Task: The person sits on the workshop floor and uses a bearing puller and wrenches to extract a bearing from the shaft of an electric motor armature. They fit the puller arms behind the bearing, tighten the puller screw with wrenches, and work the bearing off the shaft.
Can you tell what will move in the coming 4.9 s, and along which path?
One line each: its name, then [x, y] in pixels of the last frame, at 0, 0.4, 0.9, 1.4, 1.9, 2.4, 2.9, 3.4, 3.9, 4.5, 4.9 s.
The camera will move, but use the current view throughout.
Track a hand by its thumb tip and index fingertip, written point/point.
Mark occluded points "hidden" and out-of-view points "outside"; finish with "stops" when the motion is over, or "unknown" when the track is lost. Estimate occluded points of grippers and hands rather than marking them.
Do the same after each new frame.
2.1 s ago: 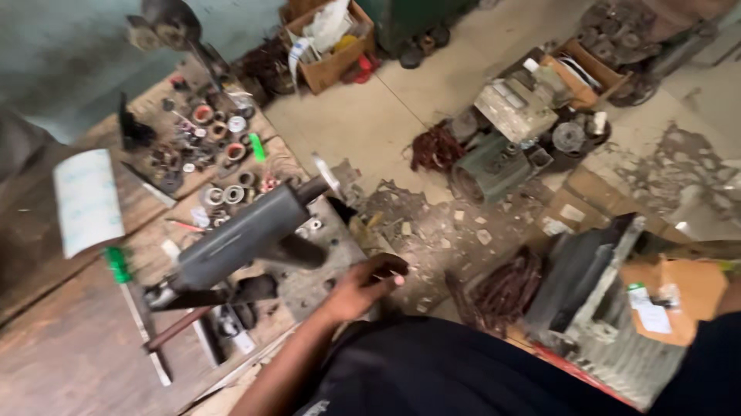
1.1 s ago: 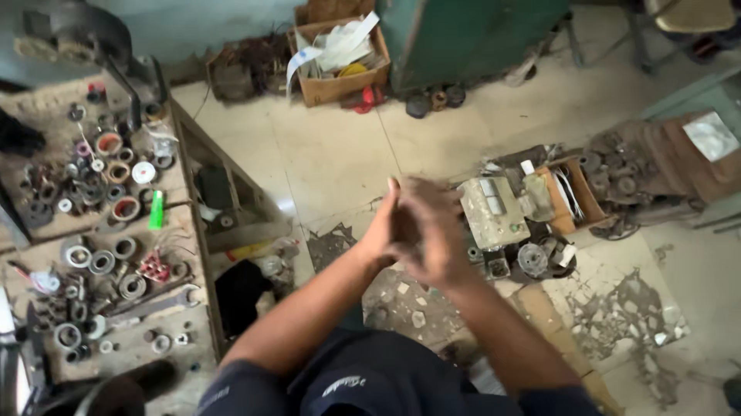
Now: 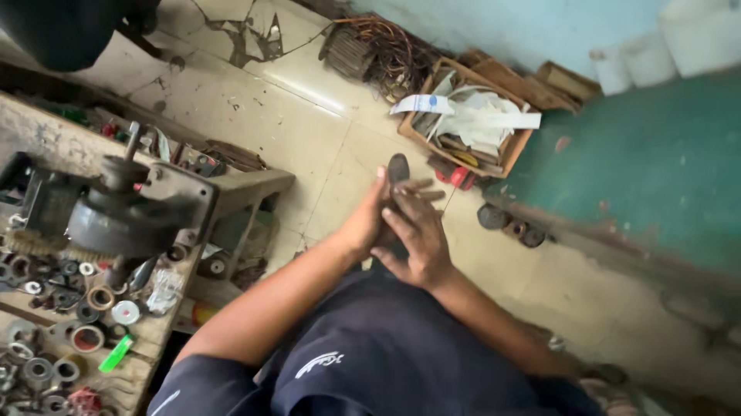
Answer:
long double ring spanner: hidden hidden hidden hidden hidden hidden hidden outside [80, 131] [59, 136] [54, 139]
left hand: [381, 170]/[428, 181] [322, 148]/[284, 126] [239, 78]/[215, 78] [134, 20]/[129, 45] [74, 72]/[60, 99] [37, 130]/[23, 148] [40, 135]/[33, 154] [38, 135]/[30, 152] [49, 142]/[30, 142] [50, 151]/[45, 160] [41, 146]/[38, 151]
right hand: [376, 247]/[389, 209] [376, 117]/[367, 96] [224, 58]/[212, 49] [119, 23]/[107, 27] [49, 81]/[39, 82] outside outside outside [66, 91]/[64, 104] [73, 103]/[69, 117] [77, 103]/[71, 116]

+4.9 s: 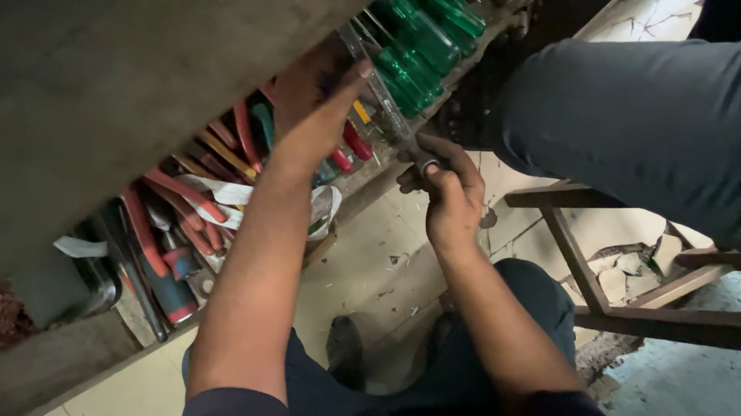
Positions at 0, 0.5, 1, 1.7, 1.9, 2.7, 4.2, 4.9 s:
long double ring spanner: [383, 97] [368, 82] [401, 106] [406, 107] [402, 107] [378, 91] hidden hidden
left hand: [368, 72]/[366, 57] [358, 67]/[341, 67] [380, 67]/[363, 27] [383, 74]/[371, 39] [382, 73]/[367, 41] [370, 67]/[367, 61] unknown
right hand: [435, 171]/[422, 140] outside outside outside outside [463, 280]/[453, 231] unknown

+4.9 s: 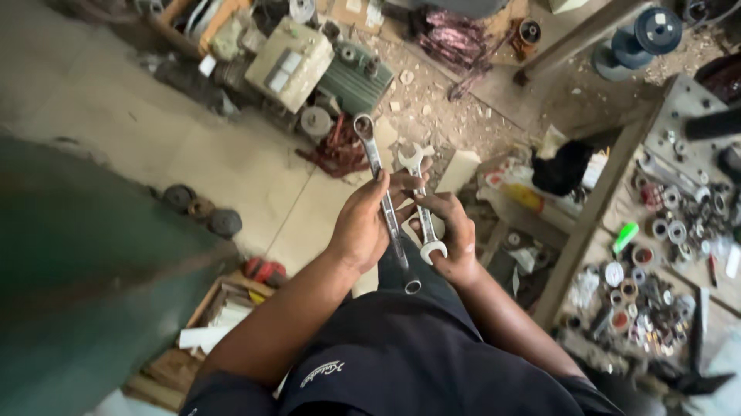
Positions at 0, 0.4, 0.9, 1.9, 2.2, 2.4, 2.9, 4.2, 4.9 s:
long double ring spanner: [386, 202] [453, 30] outside outside outside outside outside outside outside
silver open-ended spanner: [424, 206] [471, 48] outside outside outside outside [713, 10] outside outside
left hand: [381, 172]/[416, 182] outside/[477, 9] outside outside outside outside outside outside outside
right hand: [424, 236]/[423, 199] [480, 76]/[482, 55] outside outside outside outside outside outside outside

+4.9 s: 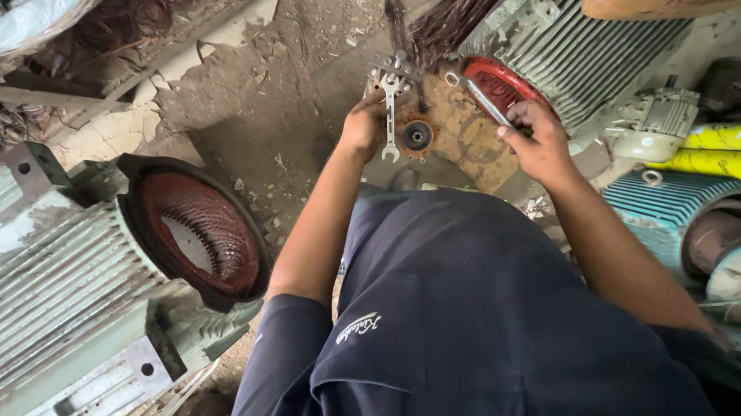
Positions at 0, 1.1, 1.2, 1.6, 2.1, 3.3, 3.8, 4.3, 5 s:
long double ring spanner: [494, 111] [453, 45] [431, 47] [424, 58] [464, 76] hidden [410, 28] [434, 40] [486, 132]
metal bearing puller: [394, 72] [403, 68] [399, 69] [398, 70] [406, 73] [403, 80] stops
left hand: [388, 105]/[397, 82] [401, 88]/[404, 69] [401, 85]/[405, 73] [399, 71]/[401, 71] [386, 52]/[400, 68] [382, 58]/[390, 68] [383, 65]/[394, 76] [385, 69]/[398, 81] [382, 66]/[393, 74]
right hand: [502, 131]/[510, 119] [439, 68]/[440, 56] [422, 68]/[422, 55] [413, 76]/[412, 63] [464, 72]/[461, 74] unknown

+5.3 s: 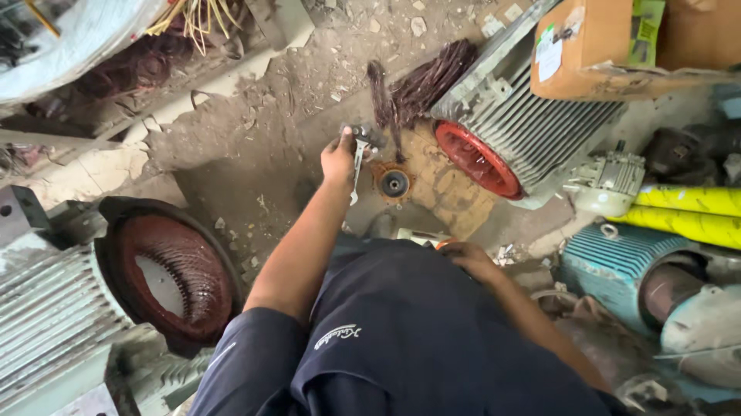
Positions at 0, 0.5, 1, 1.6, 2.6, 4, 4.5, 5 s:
long double ring spanner: [440, 172] [435, 140] [395, 100] [405, 92] [394, 106] [435, 149] [418, 166] [396, 182]
silver open-ended spanner: [358, 170] [359, 168] [365, 166] [368, 161] [368, 162] [378, 163] [376, 172] [375, 170]
metal bearing puller: [366, 136] [370, 134] [375, 137] [375, 134] [378, 135] [383, 134] [380, 135] [375, 133]
left hand: [349, 117]/[361, 126] [350, 117]/[360, 127] [356, 120]/[368, 128] [357, 120]/[371, 131] [358, 123]/[372, 132] [366, 122]/[378, 134] [366, 127]/[373, 135] [365, 126]/[369, 138]
right hand: [439, 251]/[430, 241] [428, 145]/[432, 133] [388, 116]/[396, 92] [391, 114]/[402, 88] [369, 135]/[387, 101] [457, 172]/[458, 152] [445, 218]/[431, 196] [410, 227]/[398, 222]

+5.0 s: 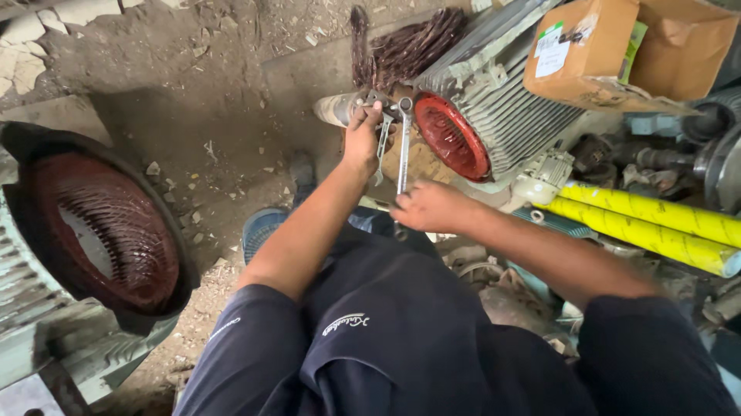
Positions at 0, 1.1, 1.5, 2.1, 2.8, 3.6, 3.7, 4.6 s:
long double ring spanner: [403, 165] [347, 143] [302, 105] [341, 56] [344, 54] [387, 55] [430, 47] [457, 49]
left hand: [379, 98]/[380, 113] [372, 116]/[383, 102] [382, 113]/[388, 109] [388, 110]/[390, 116] [392, 92]/[403, 115] [386, 102]/[398, 121] [376, 97]/[389, 110] [378, 92]/[389, 107]
right hand: [411, 214]/[399, 207] [316, 175]/[320, 151] [280, 120]/[303, 100] [293, 29]/[315, 35] [288, 24]/[286, 16] outside outside [485, 5]/outside

